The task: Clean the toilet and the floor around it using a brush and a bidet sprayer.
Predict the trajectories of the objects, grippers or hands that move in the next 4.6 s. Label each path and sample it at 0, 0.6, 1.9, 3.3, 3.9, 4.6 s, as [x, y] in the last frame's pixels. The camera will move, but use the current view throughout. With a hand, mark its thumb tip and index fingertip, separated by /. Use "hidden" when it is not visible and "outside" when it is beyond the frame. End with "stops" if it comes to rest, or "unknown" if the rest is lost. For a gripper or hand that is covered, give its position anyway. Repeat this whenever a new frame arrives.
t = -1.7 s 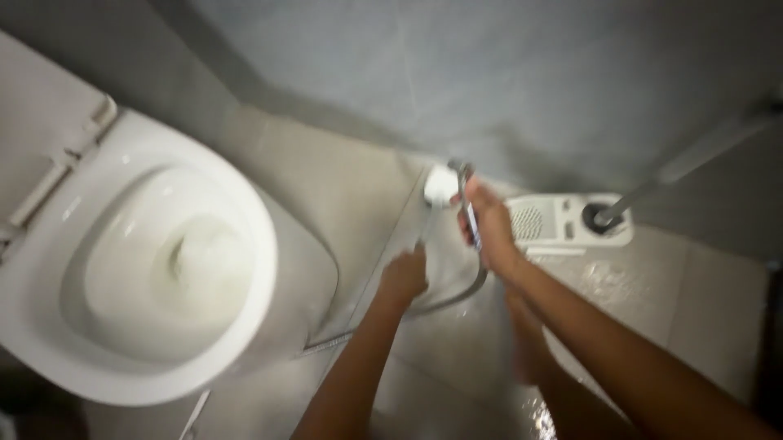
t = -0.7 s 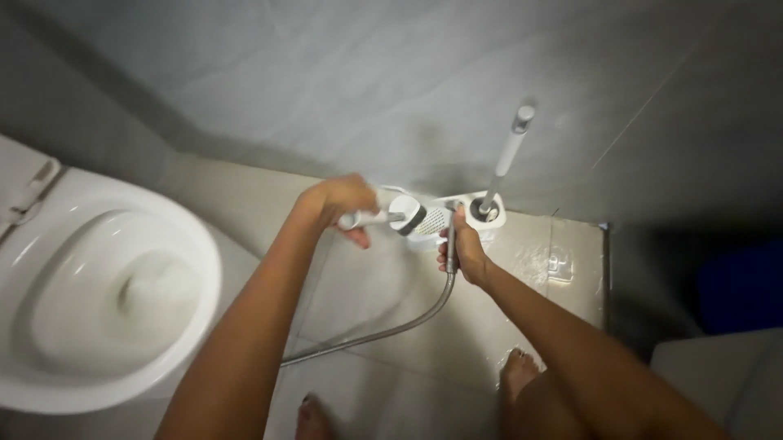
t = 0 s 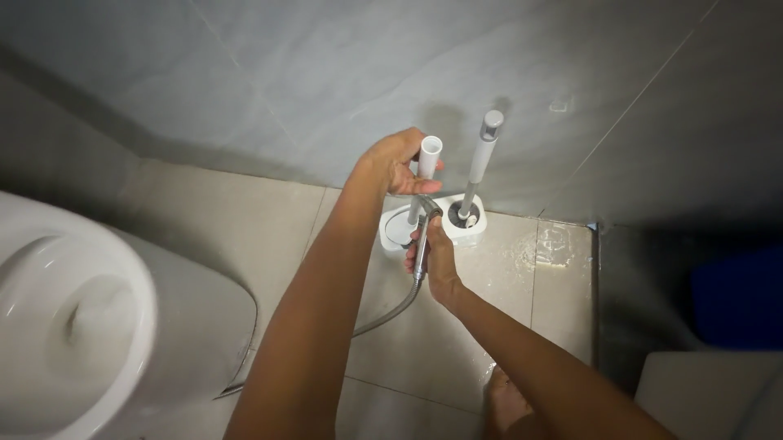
chrome bidet sprayer: [423, 235] [426, 222] [425, 224] [435, 237] [436, 244] [438, 251]
white toilet brush with black bristles: [421, 186] [410, 173] [377, 179] stops
toilet brush with round grey head: [477, 175] [477, 175] [477, 175] [447, 155] [443, 152] [402, 152]
left hand: [423, 139]/[428, 150] [402, 123]/[414, 131] [404, 128]/[368, 96] [454, 85]/[428, 83] [444, 87]/[418, 86] [414, 77]/[383, 73]
right hand: [438, 214]/[415, 237] [444, 203]/[415, 223] [438, 207]/[415, 224] [442, 217]/[462, 209] [442, 222]/[446, 226] [444, 222]/[425, 249]

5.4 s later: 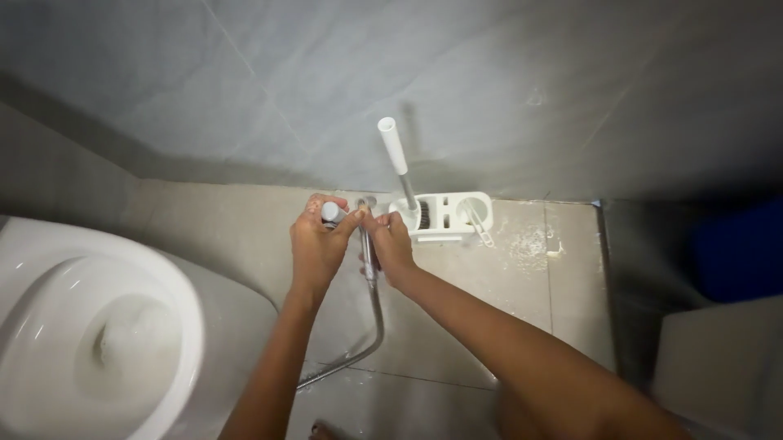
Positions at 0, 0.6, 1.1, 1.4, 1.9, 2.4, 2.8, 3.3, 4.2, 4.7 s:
chrome bidet sprayer: [367, 241] [383, 215] [388, 235] [402, 245] [402, 251] [402, 243] [399, 244] [398, 239] [384, 242] [328, 284]
toilet brush with round grey head: [333, 215] [368, 199] [367, 218] [391, 227] [398, 231] [390, 224] [391, 228] [388, 221] [375, 220] [331, 282]
white plastic tweezers: [480, 226] [480, 226] [472, 216] [473, 222] hidden hidden hidden [448, 213] hidden hidden
left hand: [361, 210]/[345, 209] [389, 191]/[383, 194] [398, 209]/[389, 219] [418, 222]/[411, 228] [422, 228]/[414, 231] [416, 221]/[407, 227] [414, 220]/[405, 227] [413, 217]/[403, 226] [382, 223]/[378, 216] [306, 258]/[304, 255]
right hand: [361, 209]/[375, 227] [401, 194]/[387, 201] [467, 241]/[486, 222] [468, 249]/[487, 225] [469, 231]/[471, 210] [469, 208]/[463, 198] [470, 219]/[464, 207] [447, 243]/[445, 216] [380, 199]/[372, 222] [313, 238]/[313, 272]

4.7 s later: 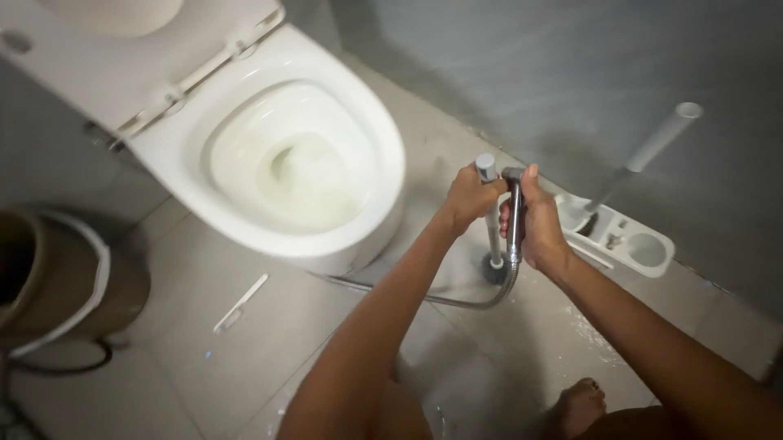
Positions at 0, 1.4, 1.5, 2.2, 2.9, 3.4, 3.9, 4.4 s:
chrome bidet sprayer: [515, 214] [176, 279] [168, 289] [153, 281] [301, 267] [511, 247] [570, 272] [744, 290]
toilet brush with round grey head: [491, 218] [192, 300] [154, 315] [143, 298] [279, 291] [490, 252] [581, 260] [668, 267]
small white crevice brush: [241, 303] [241, 303] [241, 303] [239, 322] [239, 283] [488, 175] [648, 228] [649, 232]
left hand: [504, 182]/[499, 179] [187, 293]/[187, 268] [208, 297]/[211, 285] [251, 306]/[248, 301] [249, 277]/[230, 276] [495, 183]/[482, 183] [664, 210]/[672, 204] [661, 201]/[661, 195]
right hand: [535, 166]/[506, 196] [140, 289]/[166, 296] [137, 298]/[165, 305] [124, 293]/[154, 297] [267, 287]/[282, 282] [479, 250]/[483, 247] [549, 255]/[547, 241] [720, 255]/[707, 258]

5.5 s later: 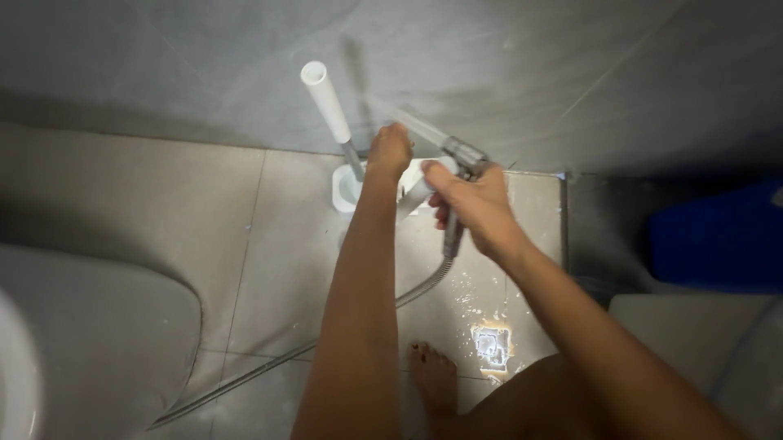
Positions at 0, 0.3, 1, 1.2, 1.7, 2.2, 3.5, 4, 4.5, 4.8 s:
chrome bidet sprayer: [460, 193] [450, 186] [240, 255] [231, 261] [264, 193] [211, 165] [151, 142] [162, 145] [157, 152] [200, 142]
toilet brush with round grey head: [410, 203] [400, 203] [226, 261] [201, 276] [246, 282] [259, 257] [98, 231] [106, 229] [110, 234] [170, 190]
left hand: [411, 142]/[403, 139] [419, 135]/[402, 140] [241, 223]/[276, 242] [228, 236]/[256, 235] [257, 306]/[244, 299] [237, 285]/[194, 287] [137, 207]/[125, 213] [157, 215]/[151, 220] [175, 225]/[164, 226] [226, 220]/[200, 218]
right hand: [427, 165]/[431, 184] [413, 160]/[417, 181] [181, 287]/[223, 269] [168, 287]/[211, 279] [226, 196]/[257, 212] [179, 168]/[215, 184] [119, 152]/[161, 162] [132, 152]/[167, 162] [127, 161]/[161, 172] [171, 146]/[205, 160]

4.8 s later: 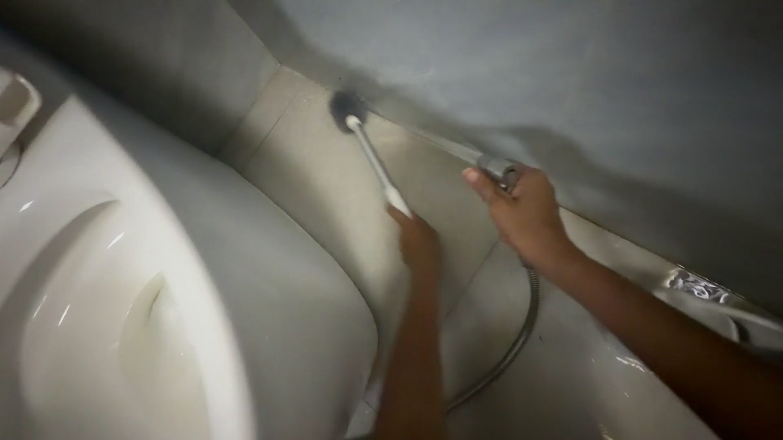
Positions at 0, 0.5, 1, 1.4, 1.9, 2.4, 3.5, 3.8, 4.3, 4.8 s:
chrome bidet sprayer: [504, 180] [547, 207] [491, 186] [489, 190] [515, 195] [519, 201] outside outside outside outside
toilet brush with round grey head: [387, 183] [400, 193] [351, 148] [340, 151] [446, 250] [379, 182] [430, 395] [402, 356] [424, 349] outside
left hand: [426, 235]/[401, 222] [427, 220]/[419, 217] [383, 169]/[384, 177] [369, 167]/[371, 174] [472, 287]/[428, 261] [408, 214]/[385, 206] outside/[401, 423] [415, 399]/[405, 389] [431, 419]/[412, 398] outside
right hand: [468, 175]/[494, 204] [498, 194]/[517, 231] [443, 181]/[472, 208] [440, 183]/[463, 205] [470, 194]/[507, 222] [474, 200]/[502, 229] [603, 430]/outside outside outside outside

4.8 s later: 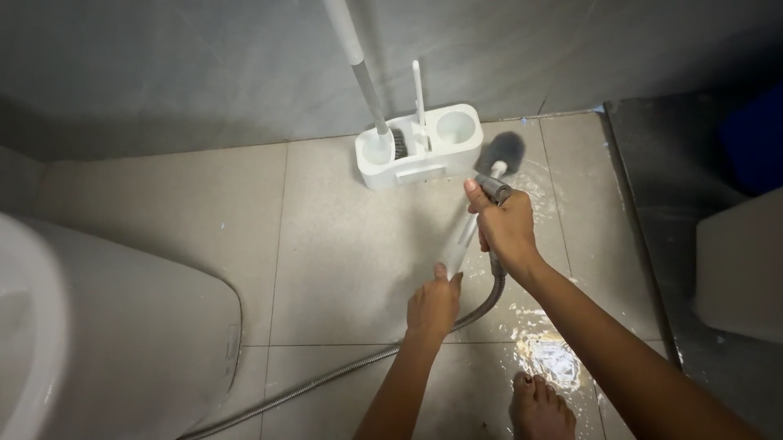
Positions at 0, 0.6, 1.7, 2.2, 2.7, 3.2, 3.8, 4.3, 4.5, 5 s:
chrome bidet sprayer: [495, 214] [490, 210] [325, 225] [307, 213] [309, 210] [295, 207] [282, 205] [309, 201] [385, 196] [499, 249]
white toilet brush with black bristles: [357, 66] [357, 66] [357, 66] [357, 66] [15, 128] outside outside outside hidden hidden
toilet brush with round grey head: [466, 232] [346, 245] [153, 279] [174, 247] [150, 263] [145, 267] [136, 258] [207, 235] [279, 227] [367, 263]
white plastic brush holder: [418, 147] [283, 160] [78, 220] [90, 213] [69, 214] [68, 210] [77, 198] stops
small white crevice brush: [418, 95] [418, 95] [418, 95] [418, 95] [13, 194] [13, 188] [18, 189] [18, 189] hidden hidden
left hand: [457, 278]/[440, 274] [353, 278]/[341, 287] [181, 269]/[193, 273] [192, 251]/[191, 254] [175, 267]/[174, 267] [176, 258]/[175, 262] [170, 251]/[170, 256] [235, 234]/[240, 239] [300, 245]/[290, 245] [372, 296]/[356, 284]
right hand: [467, 181]/[471, 213] [463, 185]/[468, 214] [297, 233]/[320, 246] [282, 222]/[302, 233] [282, 218]/[303, 230] [271, 221]/[286, 229] [256, 216]/[262, 218] [284, 202]/[300, 214] [362, 185]/[380, 181] [500, 225]/[486, 226]

